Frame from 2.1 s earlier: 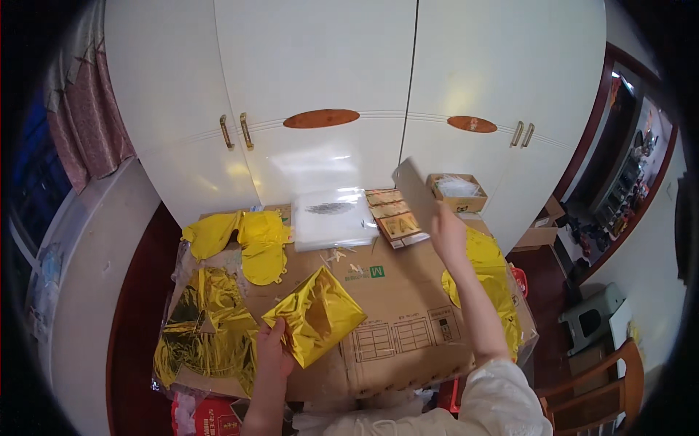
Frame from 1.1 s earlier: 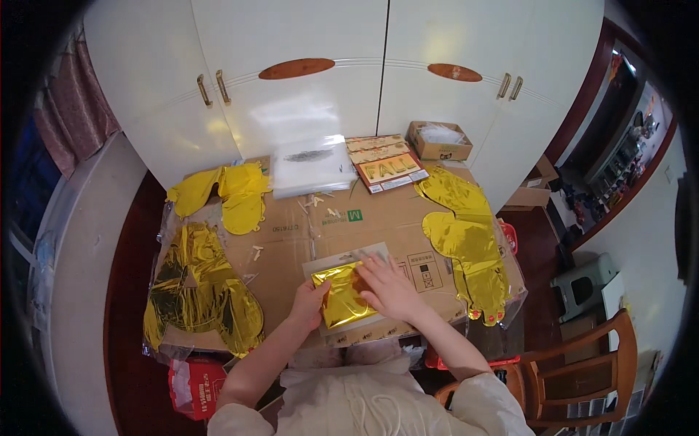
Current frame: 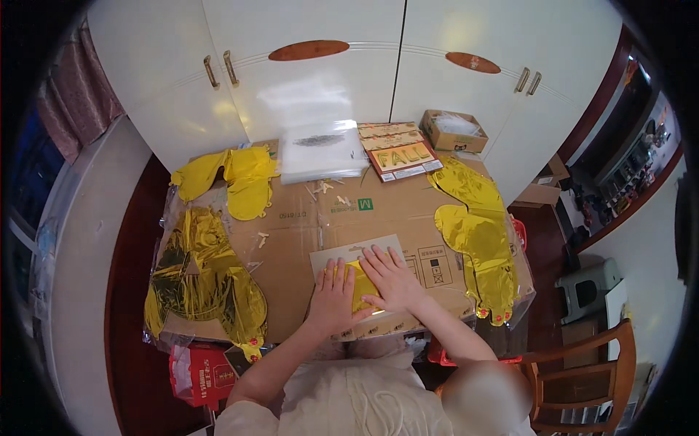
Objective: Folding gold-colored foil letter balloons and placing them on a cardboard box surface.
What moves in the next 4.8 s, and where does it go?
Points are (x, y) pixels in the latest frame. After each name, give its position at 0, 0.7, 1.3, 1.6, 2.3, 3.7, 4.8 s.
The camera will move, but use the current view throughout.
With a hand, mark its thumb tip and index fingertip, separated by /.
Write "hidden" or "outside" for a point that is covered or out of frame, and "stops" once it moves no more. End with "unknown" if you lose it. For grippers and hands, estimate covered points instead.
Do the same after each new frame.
gray-backed packaging card: (359, 279) (359, 279) (359, 279) (359, 279) (373, 274) (366, 272) (366, 272)
left hand: (371, 308)/(350, 268) (369, 307)/(353, 268) (364, 331)/(358, 313) (349, 313)/(337, 290) (339, 283)/(367, 266) unknown
right hand: (364, 296)/(366, 257) (372, 297)/(377, 255) (382, 299)/(396, 273) (387, 303)/(392, 281) (407, 266)/(400, 245) (394, 269)/(398, 256) (360, 291)/(372, 251)

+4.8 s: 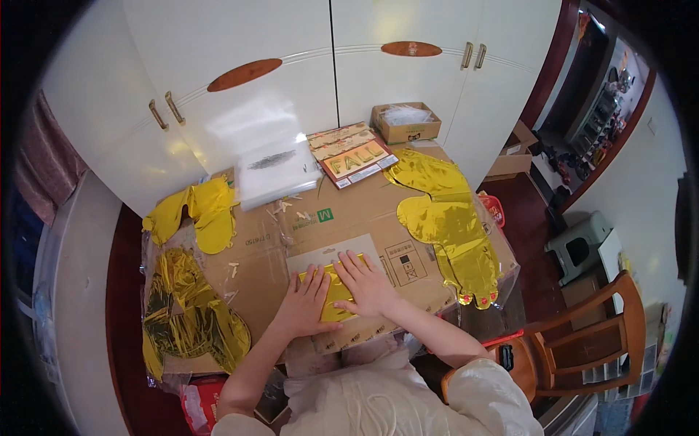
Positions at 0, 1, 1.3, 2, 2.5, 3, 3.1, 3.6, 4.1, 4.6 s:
left hand: (340, 326)/(327, 277) (342, 320)/(326, 276) (339, 311)/(326, 273) (333, 310)/(312, 271) (276, 329)/(268, 315) (343, 403)/(344, 394) (353, 410)/(353, 402) (331, 384)/(329, 380) (336, 381)/(335, 377) (338, 383)/(337, 381)
right hand: (337, 302)/(341, 260) (360, 288)/(357, 261) (366, 287)/(359, 260) (343, 302)/(340, 263) (348, 297)/(345, 261) (363, 369)/(357, 365) (354, 368)/(351, 365) (350, 377)/(349, 372) stops

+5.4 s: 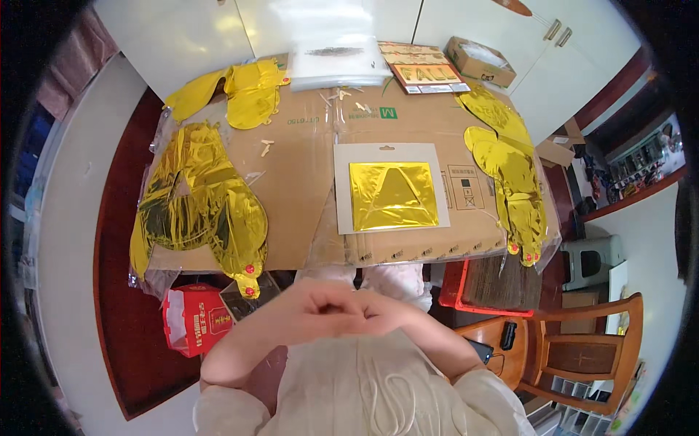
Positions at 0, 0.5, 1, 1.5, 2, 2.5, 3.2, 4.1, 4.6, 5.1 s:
white ribbon: hidden (355, 290) (334, 305) (337, 308) (338, 307) (323, 310) (331, 342) (335, 306) (339, 312) (343, 300)
left hand: (353, 319)/(348, 322) (285, 307)/(289, 296) (301, 331)/(305, 322) (331, 308)/(338, 302) (338, 319)/(339, 314) (331, 322)/(335, 317) (326, 338)/(334, 330) (335, 321)/(344, 312) (336, 318)/(348, 311) (338, 312)/(348, 304)
right hand: (342, 330)/(338, 322) (427, 272)/(419, 278) (375, 303)/(366, 307) (362, 328)/(353, 328) (356, 333)/(347, 332) (349, 330)/(343, 326) (358, 328)/(351, 323) (351, 326)/(346, 321) (351, 309)/(350, 302) (357, 305)/(345, 281)

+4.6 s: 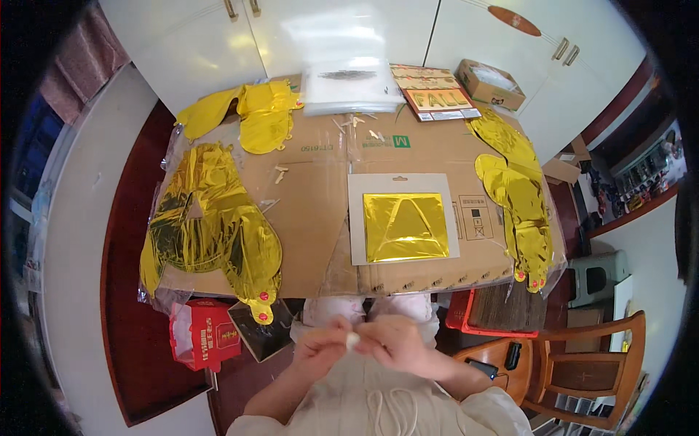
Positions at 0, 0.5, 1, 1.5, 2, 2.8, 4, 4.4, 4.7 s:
white ribbon: (352, 340) (356, 329) (358, 341) (301, 163) stops
white ribbon: hidden hidden hidden hidden hidden hidden (350, 325) (345, 316) (335, 302)
left hand: (348, 345)/(361, 340) (350, 339)/(360, 333) (352, 347)/(344, 329) (325, 329)/(324, 322) (344, 329)/(344, 324) (363, 335)/(363, 333) (334, 320)/(331, 322) (332, 317)/(333, 304) (329, 316)/(335, 315)
right hand: (363, 337)/(362, 331) (369, 334)/(359, 312) (367, 340)/(360, 333) (306, 159)/(307, 157) (363, 331)/(355, 323) (370, 332)/(369, 320) (359, 343)/(354, 337) (361, 336)/(354, 331) (355, 333)/(347, 332)

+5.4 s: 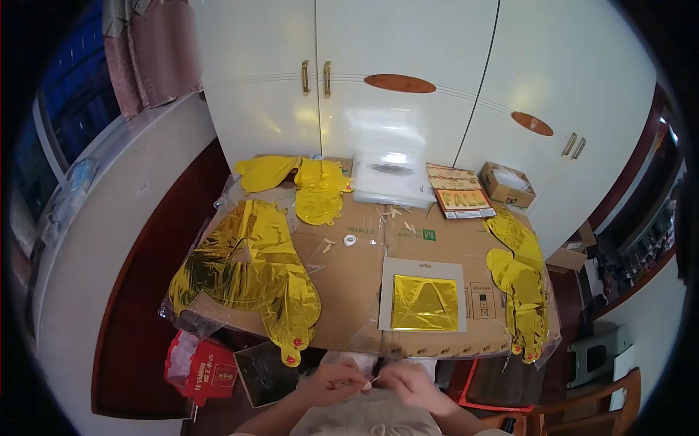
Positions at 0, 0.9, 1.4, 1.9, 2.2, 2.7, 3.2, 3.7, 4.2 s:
white ribbon: (367, 385) (365, 389) (372, 376) (367, 374) (369, 368) (377, 358) (371, 345) (380, 357) (383, 361)
left hand: (359, 379)/(366, 371) (359, 384)/(370, 375) (360, 379)/(368, 371) (361, 374)/(370, 368) (360, 372)/(371, 365) (369, 369)/(377, 358) (364, 359)/(372, 345) (365, 365)/(375, 352) (376, 372)/(377, 359)
right hand: (378, 384)/(371, 380) (382, 383)/(376, 377) (380, 381)/(375, 378) (380, 381)/(372, 374) (379, 377)/(375, 372) (387, 363)/(387, 357) (379, 359)/(377, 353) (381, 362)/(375, 344) (382, 364)/(377, 354)

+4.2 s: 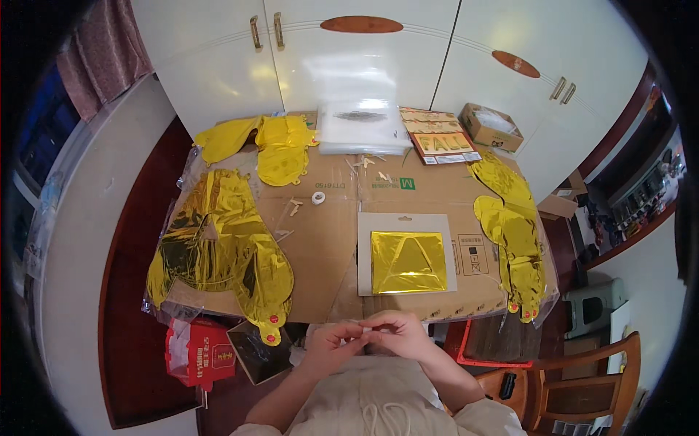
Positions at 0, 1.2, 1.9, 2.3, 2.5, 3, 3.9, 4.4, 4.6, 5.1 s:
white ribbon: (367, 331) (307, 202) stops
white ribbon: hidden hidden hidden hidden hidden hidden (347, 357) (346, 360) (324, 350) (351, 370)
left hand: (362, 343)/(362, 329) (305, 342)/(302, 336) (347, 358)/(345, 356) (345, 357)/(344, 353) (345, 356)/(343, 353) (349, 358)/(346, 354) (324, 367)/(326, 359) (333, 347)/(329, 342) (330, 359)/(331, 358) (343, 365)/(348, 358)
right hand: (366, 335)/(359, 325) (311, 203)/(316, 201) (361, 359)/(360, 355) (360, 358)/(360, 353) (359, 359)/(358, 355) (359, 355)/(360, 353) (364, 363)/(361, 362) (368, 373)/(362, 373) (356, 368)/(351, 364) (359, 362)/(354, 358)

